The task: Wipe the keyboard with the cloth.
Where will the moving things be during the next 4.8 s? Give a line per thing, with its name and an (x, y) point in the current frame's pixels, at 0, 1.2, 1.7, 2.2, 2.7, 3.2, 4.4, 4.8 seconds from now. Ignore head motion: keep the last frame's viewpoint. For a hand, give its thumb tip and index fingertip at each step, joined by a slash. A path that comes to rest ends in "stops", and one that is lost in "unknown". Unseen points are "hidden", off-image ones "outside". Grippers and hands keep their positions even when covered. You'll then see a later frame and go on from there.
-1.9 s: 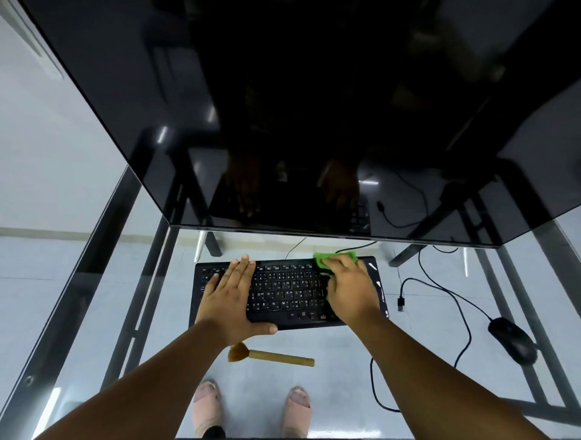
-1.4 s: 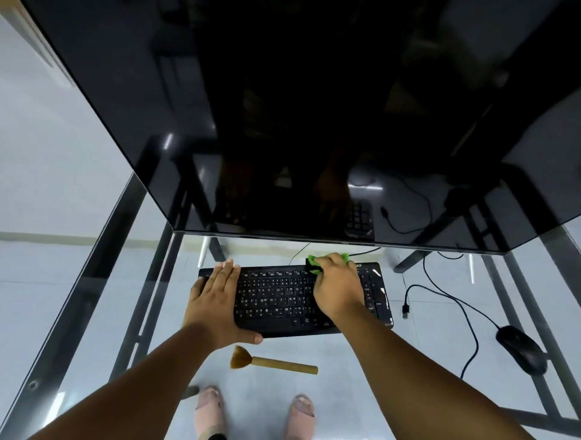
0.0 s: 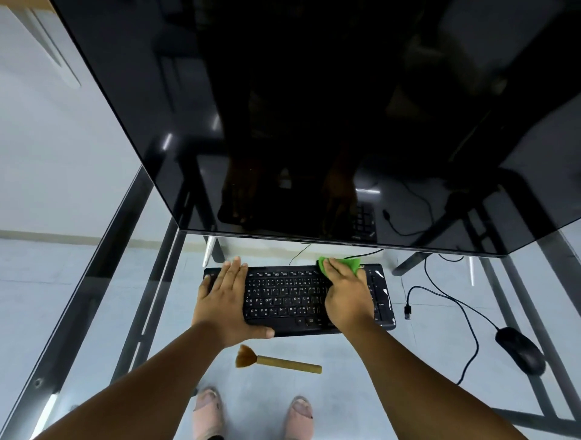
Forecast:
green cloth with black trim: (338, 267) (367, 277) (367, 272) (363, 290) (386, 272) (356, 269) (398, 299) (389, 322)
left hand: (276, 328)/(242, 259) (296, 333)/(277, 261) (313, 335)/(292, 259) (309, 335)/(289, 261) (309, 336)/(292, 261) (308, 335)/(290, 261) (327, 338)/(312, 263) (326, 340)/(313, 262)
right hand: (335, 285)/(325, 258) (378, 300)/(356, 274) (374, 292)/(352, 269) (376, 310)/(351, 300) (387, 292)/(376, 270) (365, 288)/(347, 263) (406, 322)/(386, 296) (403, 346)/(374, 328)

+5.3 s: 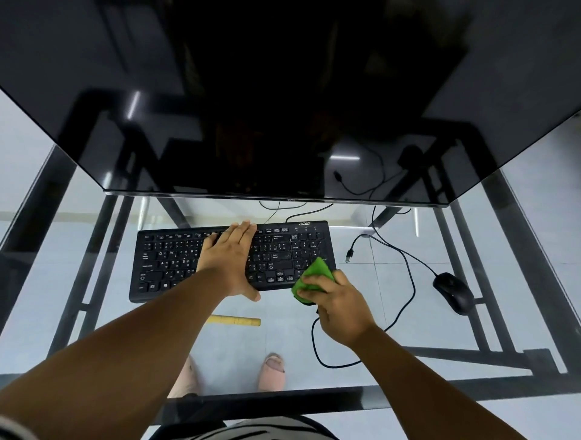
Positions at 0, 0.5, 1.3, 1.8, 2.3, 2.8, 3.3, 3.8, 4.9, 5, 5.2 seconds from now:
green cloth with black trim: (313, 279) (308, 265) (280, 266) (287, 269) (276, 250) (265, 266) (246, 264) (205, 233) (173, 229) (173, 230) (234, 224)
left hand: (262, 294)/(253, 220) (246, 292)/(218, 224) (231, 295)/(217, 223) (238, 266)/(239, 268) (259, 253)/(244, 228) (244, 255)/(238, 256) (178, 255)/(168, 226) (171, 301)/(144, 228) (163, 300)/(130, 226) stops
right hand: (324, 300)/(299, 293) (316, 280)/(295, 267) (282, 275)/(280, 239) (296, 272)/(302, 272) (285, 250)/(283, 237) (269, 253)/(274, 247) (240, 287)/(233, 243) (199, 248)/(201, 214) (179, 236)/(182, 211) (180, 239)/(177, 211) (237, 235)/(242, 211)

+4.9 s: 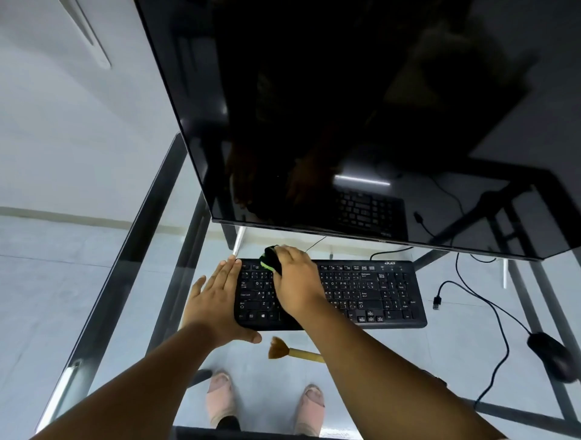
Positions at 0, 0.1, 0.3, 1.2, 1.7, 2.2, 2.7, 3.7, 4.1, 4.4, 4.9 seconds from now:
green cloth with black trim: (271, 260) (272, 263) (326, 261) (395, 271) (403, 273) (395, 271) (382, 301) (418, 306) (415, 308) (417, 310) (406, 299)
left hand: (264, 332)/(235, 256) (264, 332)/(235, 255) (264, 332)/(235, 256) (321, 316)/(295, 251) (338, 327)/(321, 255) (336, 327)/(321, 255) (337, 329)/(322, 256) (336, 330)/(322, 256) (336, 331)/(322, 256) (339, 313)/(324, 259) (392, 301)/(382, 263)
right hand: (277, 268)/(278, 244) (280, 272)/(277, 244) (330, 272)/(334, 248) (400, 286)/(403, 262) (411, 288)/(412, 265) (408, 289)/(399, 261) (408, 319)/(379, 293) (436, 321)/(415, 293) (419, 321)/(420, 292) (433, 306)/(432, 302) (432, 279)/(415, 274)

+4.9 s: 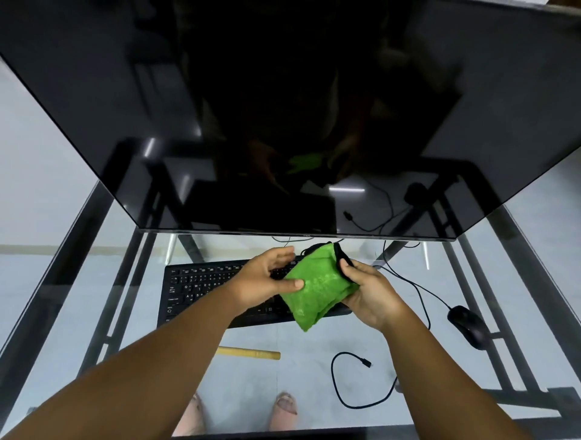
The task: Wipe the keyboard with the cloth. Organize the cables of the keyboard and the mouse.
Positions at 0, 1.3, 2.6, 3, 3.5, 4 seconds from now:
black keyboard: (259, 292) (259, 292) (255, 291) (260, 283) (265, 264) (263, 260)
green cloth with black trim: (318, 284) (177, 407) (206, 360) stops
wooden-handled brush: (240, 352) (243, 347) (253, 349) stops
left hand: (302, 287)/(297, 254) (177, 385)/(208, 357) (209, 325)/(194, 286) (211, 319)/(206, 282) (217, 291)/(214, 257) (215, 285)/(213, 254)
right hand: (337, 262)/(325, 260) (248, 359)/(251, 353) (297, 326)/(319, 278) (308, 315)/(326, 274) (309, 293)/(328, 257) (306, 288)/(326, 253)

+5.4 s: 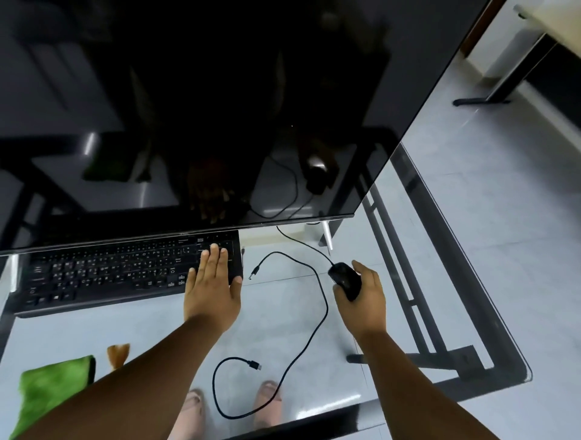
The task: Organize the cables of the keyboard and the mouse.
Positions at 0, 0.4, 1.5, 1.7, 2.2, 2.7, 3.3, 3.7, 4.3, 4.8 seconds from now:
black wired mouse: (346, 279) (308, 242) (299, 237) (295, 244) stops
loose black USB cable: (309, 343) (309, 343) (309, 343) (309, 343) (289, 334) (259, 315) (186, 305) (159, 243) (168, 313) (122, 313)
left hand: (235, 273)/(219, 246) (207, 275)/(191, 249) (203, 281)/(189, 253) (202, 284)/(190, 257) (198, 287)/(188, 257) (167, 262)/(173, 277) (75, 259)/(85, 248) (155, 300)/(178, 310) (26, 276)/(38, 251) (156, 295)/(174, 301)
right hand: (337, 288)/(352, 264) (299, 249)/(322, 239) (290, 244)/(314, 241) (305, 262)/(314, 262) (277, 271)/(279, 274) (228, 245)/(234, 249) (187, 312)/(184, 324) (183, 221)/(186, 227) (203, 317)/(206, 333) (166, 242)/(157, 262)

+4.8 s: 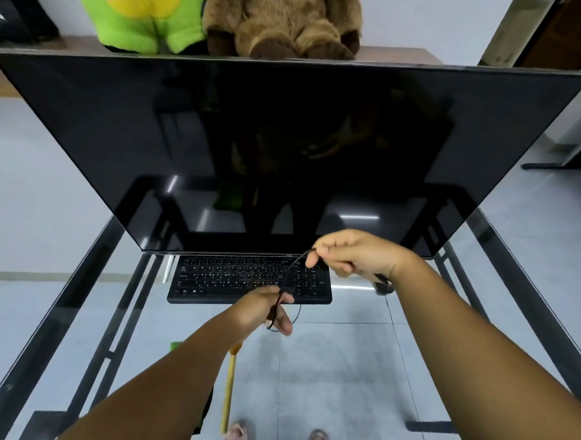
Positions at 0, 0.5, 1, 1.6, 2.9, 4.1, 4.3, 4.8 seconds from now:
loose black USB cable: (281, 295) (279, 296) (290, 274) (295, 270) (300, 260) (318, 261) (320, 261) (341, 270)
left hand: (281, 294)/(290, 303) (276, 266)/(286, 283) (279, 255)/(286, 269) (280, 249)/(297, 257) (279, 246)/(302, 248) (304, 256)/(310, 256) (313, 264)/(310, 259) (333, 276)/(326, 271)
right hand: (316, 249)/(307, 263) (318, 261)/(322, 267) (324, 255)/(322, 257) (322, 262)/(318, 259) (322, 239)/(309, 258) (329, 265)/(341, 254) (332, 266)/(344, 256) (359, 275)/(358, 277)

